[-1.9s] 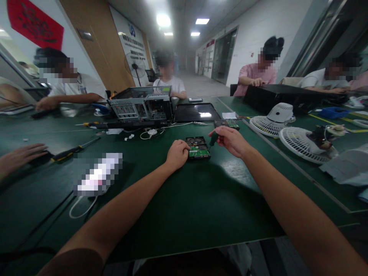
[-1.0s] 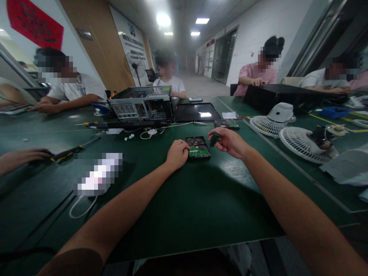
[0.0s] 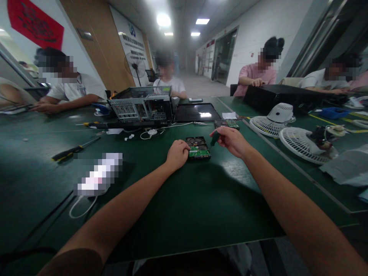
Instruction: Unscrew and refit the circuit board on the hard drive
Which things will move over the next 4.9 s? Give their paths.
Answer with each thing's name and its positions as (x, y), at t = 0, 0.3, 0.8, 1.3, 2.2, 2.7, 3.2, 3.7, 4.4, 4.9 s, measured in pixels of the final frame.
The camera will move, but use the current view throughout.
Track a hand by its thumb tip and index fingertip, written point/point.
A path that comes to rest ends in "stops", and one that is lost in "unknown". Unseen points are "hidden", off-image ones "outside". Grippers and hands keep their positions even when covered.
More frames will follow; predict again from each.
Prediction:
black hard drive: (198, 146) (198, 146) (198, 146) (198, 146) (198, 146) (198, 147) (194, 145) (197, 143) (197, 137) (215, 145)
green-handled screwdriver: (214, 140) (215, 140) (214, 140) (214, 139) (215, 137) (224, 142) (216, 153) (215, 157) (207, 156) (205, 162)
left hand: (185, 149)/(190, 150) (185, 149)/(190, 150) (185, 149)/(190, 150) (185, 148)/(190, 150) (185, 148)/(190, 148) (193, 144)/(187, 141) (190, 134)/(185, 137) (203, 151)/(190, 134) (197, 146)/(192, 122) (206, 154)/(219, 127)
right hand: (217, 129)/(214, 134) (218, 130)/(213, 132) (217, 129)/(212, 132) (216, 129)/(214, 133) (219, 125)/(213, 131) (220, 128)/(219, 138) (206, 140)/(205, 148) (205, 150)/(212, 150) (203, 147)/(210, 147) (220, 128)/(207, 144)

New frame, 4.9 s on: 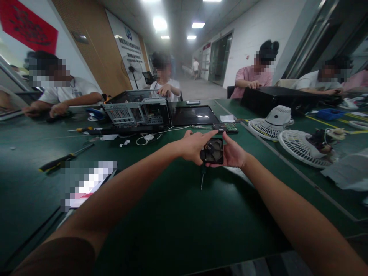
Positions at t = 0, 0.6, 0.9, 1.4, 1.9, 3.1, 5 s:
black hard drive: (213, 151) (248, 137) (261, 139) hidden hidden (188, 159) (189, 159)
green circuit board: hidden (236, 128) (253, 135) (244, 138) (231, 143) (231, 143) (236, 135)
green-handled screwdriver: (204, 169) (202, 171) (203, 175) (193, 170) (193, 173) (176, 142) (165, 144)
left hand: (204, 161)/(217, 133) (209, 158)/(214, 148) (208, 170)/(213, 170) (195, 163)/(195, 161) (196, 171)/(202, 165) (178, 139)/(180, 146) (171, 136)/(176, 146)
right hand: (219, 134)/(206, 150) (258, 128)/(242, 132) (271, 131)/(259, 131) unknown

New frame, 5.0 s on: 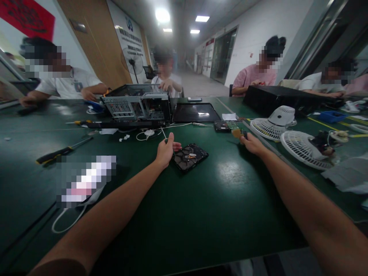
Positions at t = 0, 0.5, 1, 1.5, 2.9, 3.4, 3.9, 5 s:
green circuit board: (239, 133) (235, 129) (232, 124) (229, 135) hidden (237, 125) (242, 129) (212, 144)
green-handled screwdriver: (166, 140) (165, 140) (166, 140) (166, 140) (165, 140) (165, 140) (172, 139) (175, 140)
left hand: (172, 132)/(177, 142) (172, 132)/(177, 142) (172, 131)/(177, 141) (172, 131)/(176, 141) (171, 131)/(176, 142) (171, 132)/(177, 142) (182, 137)/(179, 146) (186, 143)/(183, 145)

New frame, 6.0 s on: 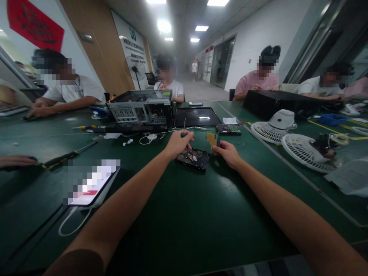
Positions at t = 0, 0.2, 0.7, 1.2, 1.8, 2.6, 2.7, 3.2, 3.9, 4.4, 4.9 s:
green circuit board: (213, 140) (212, 143) (211, 147) (210, 156) (208, 152) (208, 154) (208, 154) (205, 157) (204, 156) (204, 156) (203, 160)
green-handled screwdriver: (183, 134) (189, 130) (197, 138) (193, 148) (193, 148) (193, 150) (193, 150) (194, 151) (193, 151) (194, 153) (194, 157)
left hand: (194, 133)/(195, 137) (201, 129)/(202, 132) (207, 138)/(205, 139) (207, 154)/(206, 155) (205, 154)/(203, 153) (202, 156)/(201, 154) (202, 157)/(201, 155) (201, 159)/(200, 156) (199, 160)/(199, 155) (198, 163)/(199, 155) (198, 165)/(201, 160)
right hand: (212, 147)/(213, 145) (211, 149)/(213, 146) (213, 154)/(213, 149) (215, 153)/(211, 151) (210, 154)/(212, 151) (210, 154)/(212, 147) (209, 154)/(211, 149) (205, 155)/(206, 151) (204, 158)/(206, 147) (204, 158)/(208, 147) (207, 156)/(209, 152)

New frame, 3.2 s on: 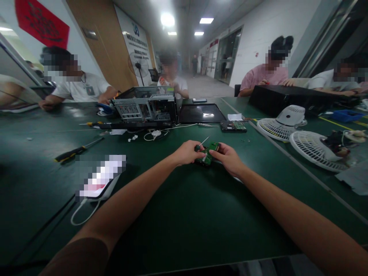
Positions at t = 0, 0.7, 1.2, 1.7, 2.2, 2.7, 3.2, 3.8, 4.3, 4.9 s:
green circuit board: (210, 153) (208, 152) (208, 152) (207, 156) (206, 156) (209, 155) (206, 157) (208, 156) (207, 159) (207, 160)
green-handled screwdriver: (198, 147) (197, 147) (198, 149) (198, 153) (200, 145) (221, 142) (253, 140) (249, 141) stops
left hand: (206, 155)/(204, 152) (204, 156)/(203, 151) (202, 158)/(203, 151) (203, 161)/(205, 156) (201, 152)/(202, 148) (213, 159)/(213, 148) (198, 170)/(208, 154) (203, 165)/(210, 154) (202, 169)/(209, 157) (202, 170)/(209, 157)
right hand: (210, 151)/(210, 147) (209, 154)/(211, 143) (208, 154)/(212, 143) (211, 152)/(213, 148) (217, 152)/(212, 138) (224, 144)/(220, 138) (252, 141)/(253, 138) (249, 142)/(246, 140) stops

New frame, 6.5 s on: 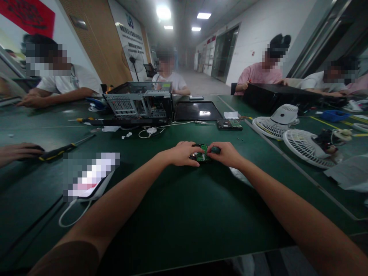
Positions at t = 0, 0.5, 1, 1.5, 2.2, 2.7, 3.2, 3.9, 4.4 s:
green-handled screwdriver: (216, 150) (220, 147) (224, 135) (220, 138) (220, 138) (220, 137) (220, 137) (217, 136) (216, 136)
right hand: (209, 154)/(207, 153) (212, 150)/(211, 149) (221, 132)/(219, 132) (217, 136)/(218, 134) (216, 136)/(217, 134) (215, 138)/(216, 133) (216, 139)/(217, 123) stops

